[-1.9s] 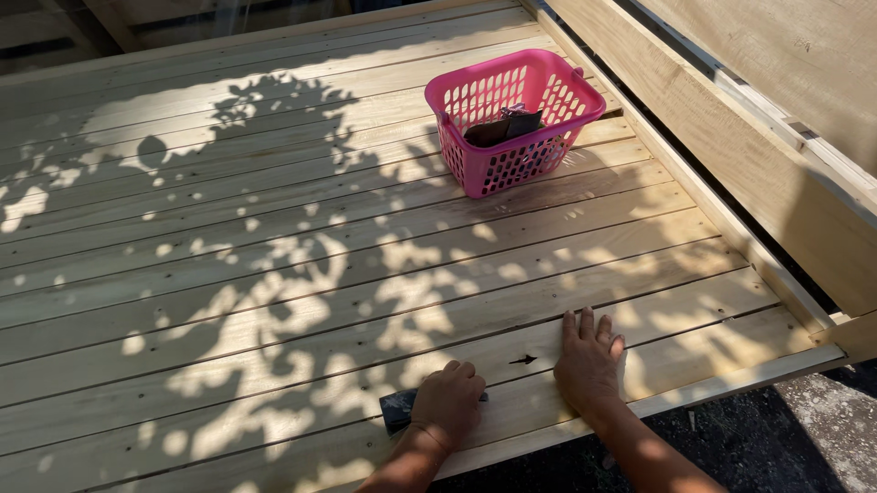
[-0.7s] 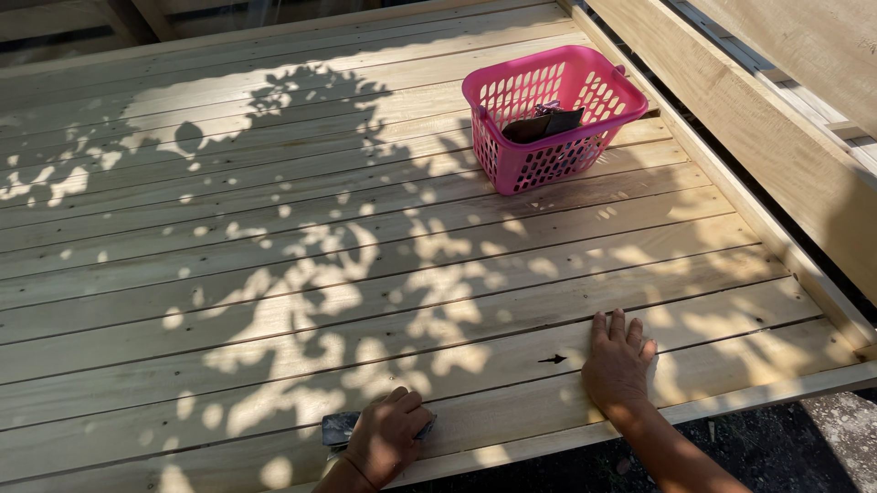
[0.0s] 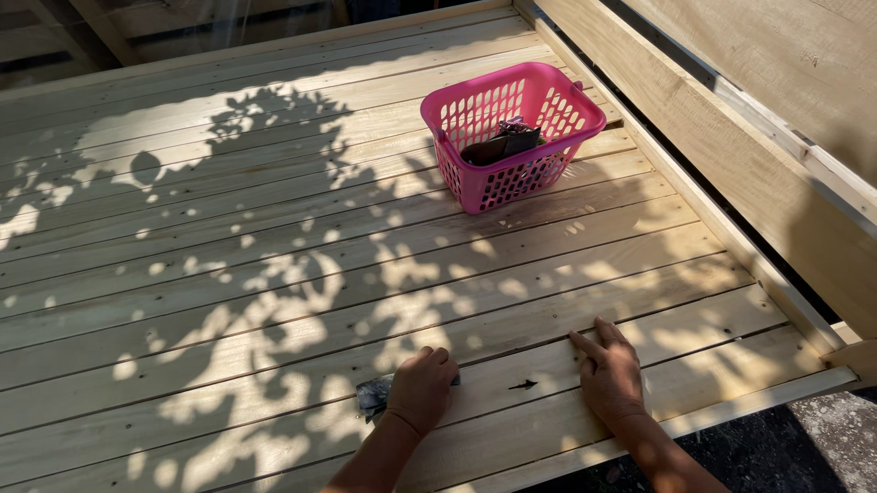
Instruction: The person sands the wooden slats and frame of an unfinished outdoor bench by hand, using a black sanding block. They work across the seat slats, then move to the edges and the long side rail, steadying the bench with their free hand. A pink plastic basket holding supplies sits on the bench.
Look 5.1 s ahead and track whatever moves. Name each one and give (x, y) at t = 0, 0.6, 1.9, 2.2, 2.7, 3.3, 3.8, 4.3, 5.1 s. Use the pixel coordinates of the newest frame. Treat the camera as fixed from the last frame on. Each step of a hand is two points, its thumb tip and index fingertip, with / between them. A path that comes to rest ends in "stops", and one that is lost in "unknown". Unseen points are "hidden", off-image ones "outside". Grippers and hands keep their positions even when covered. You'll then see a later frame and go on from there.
black sandpaper sanding block: (395, 390) (394, 379) (586, 330) (576, 329) (577, 321) (556, 328) (528, 331) (609, 310) (604, 320)
left hand: (442, 384)/(448, 382) (433, 381)/(448, 372) (620, 342)/(619, 290) (577, 358)/(576, 351) (575, 366)/(570, 353) (585, 353)/(585, 344) (567, 354)/(565, 354) (646, 332)/(664, 327) (638, 339)/(647, 336)
right hand: (589, 358)/(571, 334) (593, 358)/(574, 331) (699, 344)/(696, 316) (697, 347)/(695, 319) (704, 344)/(701, 316) (713, 352)/(713, 335) (710, 356)/(711, 338) (710, 358)/(712, 337) (719, 358)/(707, 343)

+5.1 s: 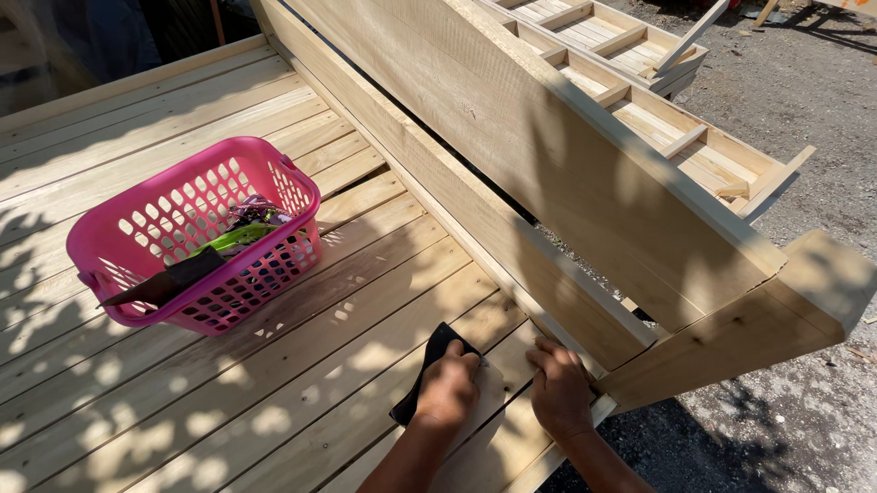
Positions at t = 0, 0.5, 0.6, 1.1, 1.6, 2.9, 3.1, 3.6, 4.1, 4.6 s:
black sandpaper sanding block: (433, 367) (442, 354) (449, 349) (452, 344) (383, 398) (396, 381) (290, 461) (342, 416) (324, 434) (295, 460)
left hand: (468, 376)/(476, 370) (476, 360)/(485, 354) (484, 354)/(491, 348) (487, 354)/(493, 347) (424, 394)/(435, 388) (433, 390)/(442, 381) (337, 465)/(348, 455) (380, 423)/(392, 413) (362, 439)/(370, 433) (335, 471)/(339, 470)
right hand: (541, 370)/(530, 356) (543, 366)/(531, 338) (541, 366)/(530, 338) (538, 365)/(527, 340) (537, 363)/(526, 341) (540, 357)/(534, 333) (539, 352)/(533, 330) (511, 360)/(510, 323) (423, 407)/(413, 375) (421, 405)/(416, 368)

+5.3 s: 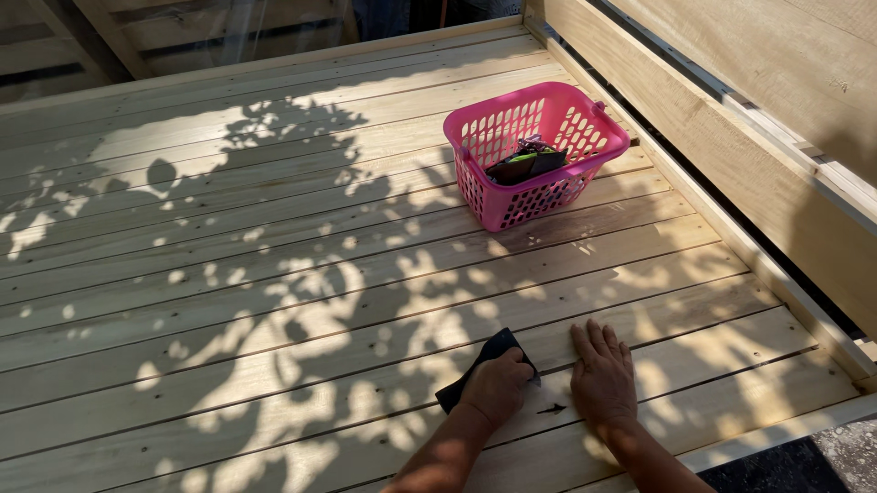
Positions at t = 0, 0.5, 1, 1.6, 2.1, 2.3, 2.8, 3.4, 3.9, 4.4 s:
black sandpaper sanding block: (482, 367) (431, 384) (400, 394) (407, 378) (331, 392) (387, 350) (378, 347) (353, 357) (369, 356) (364, 359)
left hand: (516, 382)/(524, 382) (459, 403)/(469, 399) (434, 405)/(445, 395) (441, 370)/(443, 363) (362, 369)/(368, 352) (413, 356)/(425, 352) (403, 364)/(424, 359) (386, 370)/(406, 367) (399, 374)/(416, 366) (395, 373)/(413, 367)
right hand: (578, 358)/(573, 322) (579, 355)/(575, 321) (569, 356)/(564, 324) (568, 356)/(564, 326) (567, 359)/(564, 328) (569, 358)/(563, 327) (569, 363)/(563, 331) (566, 364)/(562, 333) stops

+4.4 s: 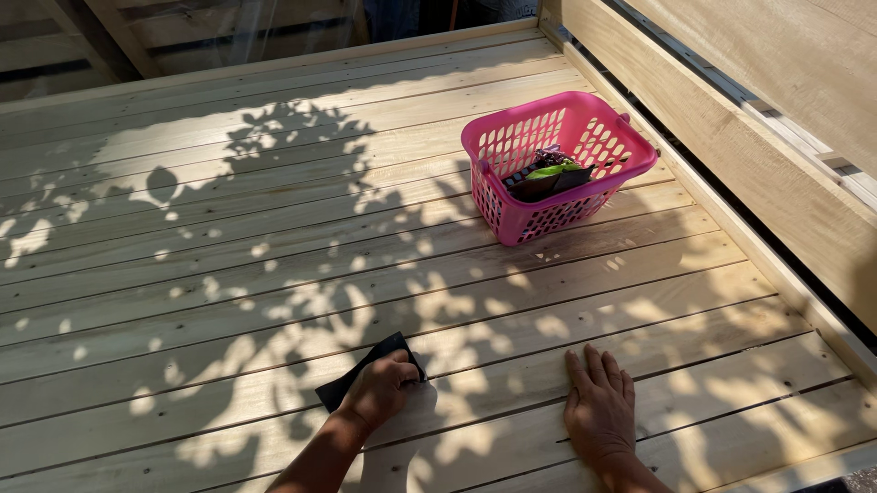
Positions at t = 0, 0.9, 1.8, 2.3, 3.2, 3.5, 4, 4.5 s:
black sandpaper sanding block: (370, 373) (517, 340) (499, 347) (576, 328) (642, 314) (663, 308) (514, 346) (639, 314)
left hand: (402, 387)/(420, 381) (559, 352)/(565, 352) (531, 361)/(545, 360) (609, 343)/(621, 344) (696, 323)/(699, 325) (710, 321)/(714, 320) (546, 363)/(560, 359) (686, 332)/(690, 334)
right hand: (574, 386)/(571, 351) (576, 395)/(573, 356) (687, 391)/(682, 353) (738, 376)/(722, 345) (727, 383)/(720, 350) stops

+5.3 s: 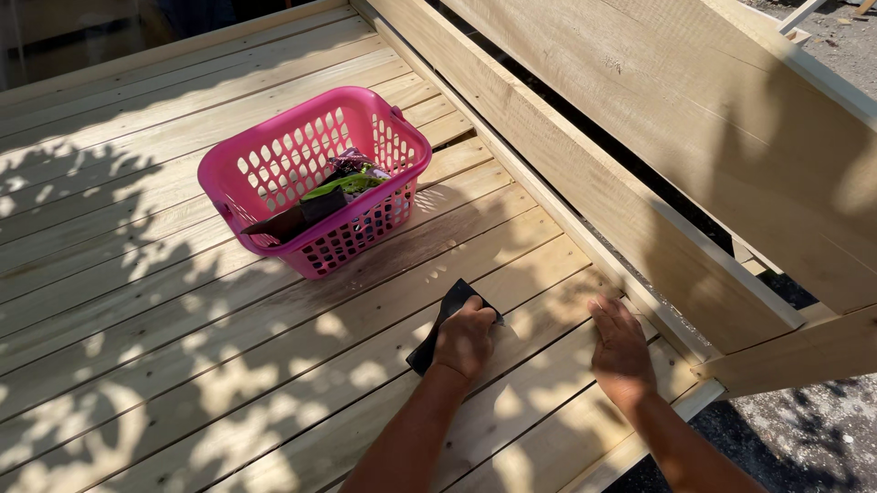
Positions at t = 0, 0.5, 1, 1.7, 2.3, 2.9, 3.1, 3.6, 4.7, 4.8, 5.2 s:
black sandpaper sanding block: (449, 323) (300, 414) (180, 428) (158, 437) (420, 299) (409, 305) (470, 276) (519, 252) (310, 362) (287, 380) (196, 402)
left hand: (484, 326)/(491, 325) (342, 407)/(350, 397) (233, 405)/(241, 402) (215, 430)/(228, 419) (459, 299)/(473, 292) (441, 312)/(459, 303) (511, 275)/(518, 274) (558, 256)/(560, 254) (350, 363)/(362, 352) (328, 377)/(337, 364) (249, 389)/(254, 382)
right hand: (603, 329)/(590, 300) (526, 353)/(524, 321) (530, 353)/(529, 320) (530, 365)/(530, 329) (519, 383)/(517, 343) (590, 346)/(582, 318) (584, 360)/(575, 329) (580, 352)/(571, 318) (580, 347)/(580, 313) (564, 350)/(561, 313) (558, 345)/(549, 315)

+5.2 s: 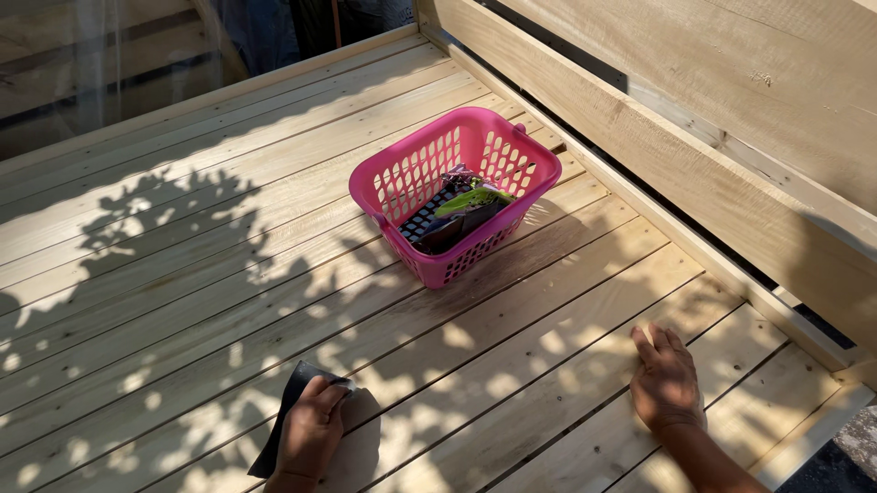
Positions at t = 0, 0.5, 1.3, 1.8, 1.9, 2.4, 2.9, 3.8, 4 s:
black sandpaper sanding block: (296, 412) (426, 320) (499, 278) (415, 327) (425, 320) (518, 270) (540, 259) (577, 243) (554, 254)
left hand: (342, 401)/(347, 394) (470, 317)/(474, 316) (535, 278)/(552, 273) (449, 332)/(467, 323) (459, 327)/(475, 320) (553, 275)/(565, 273) (583, 258)/(585, 258) (612, 244)/(622, 242) (595, 250)/(594, 253)
right hand: (646, 358)/(634, 328) (654, 367)/(641, 334) (640, 388)/(625, 349) (646, 349)/(625, 323) stops

